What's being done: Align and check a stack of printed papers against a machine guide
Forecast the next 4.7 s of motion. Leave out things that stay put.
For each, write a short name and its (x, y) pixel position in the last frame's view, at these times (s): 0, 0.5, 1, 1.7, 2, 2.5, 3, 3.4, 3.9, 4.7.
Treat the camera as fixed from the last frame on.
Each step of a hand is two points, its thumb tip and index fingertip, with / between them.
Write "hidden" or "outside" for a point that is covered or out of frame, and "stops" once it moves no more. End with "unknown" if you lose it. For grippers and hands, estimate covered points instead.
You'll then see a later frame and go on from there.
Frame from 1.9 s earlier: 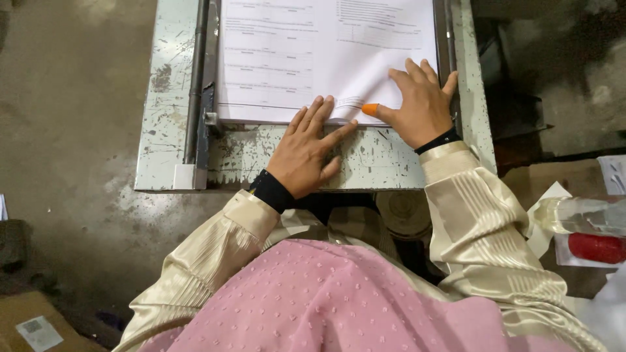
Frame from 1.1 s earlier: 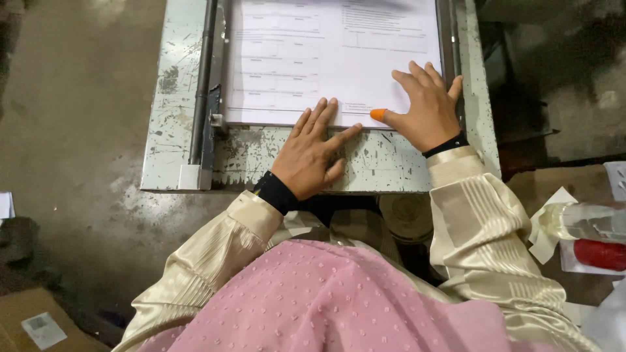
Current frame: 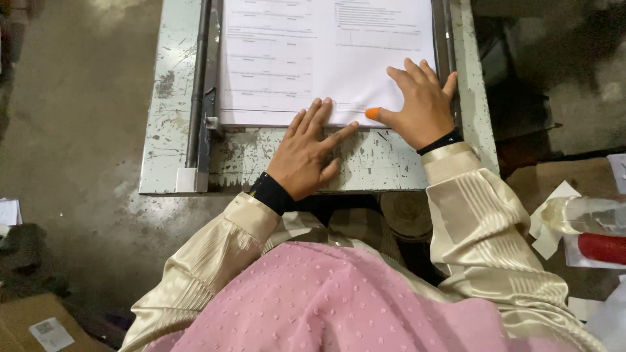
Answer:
right hand: (368, 113)/(389, 70) (367, 113)/(386, 73) (364, 110)/(387, 73) (364, 111)/(388, 71) (357, 106)/(391, 73) (371, 115)/(388, 73) (366, 110)/(389, 75) (361, 109)/(389, 72) (361, 109)/(389, 72) (354, 105)/(389, 76)

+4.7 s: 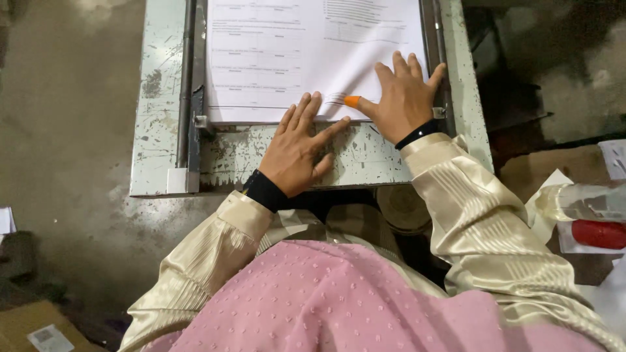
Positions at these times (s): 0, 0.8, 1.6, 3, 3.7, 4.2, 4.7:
stack of printed white papers: (316, 61) (316, 59) (316, 59) (312, 47) (305, 42) (304, 47) (303, 52)
right hand: (343, 99)/(378, 68) (350, 104)/(376, 66) (350, 104)/(375, 66) (356, 105)/(371, 66) (352, 108)/(365, 67) (350, 106)/(364, 67) (343, 105)/(365, 69)

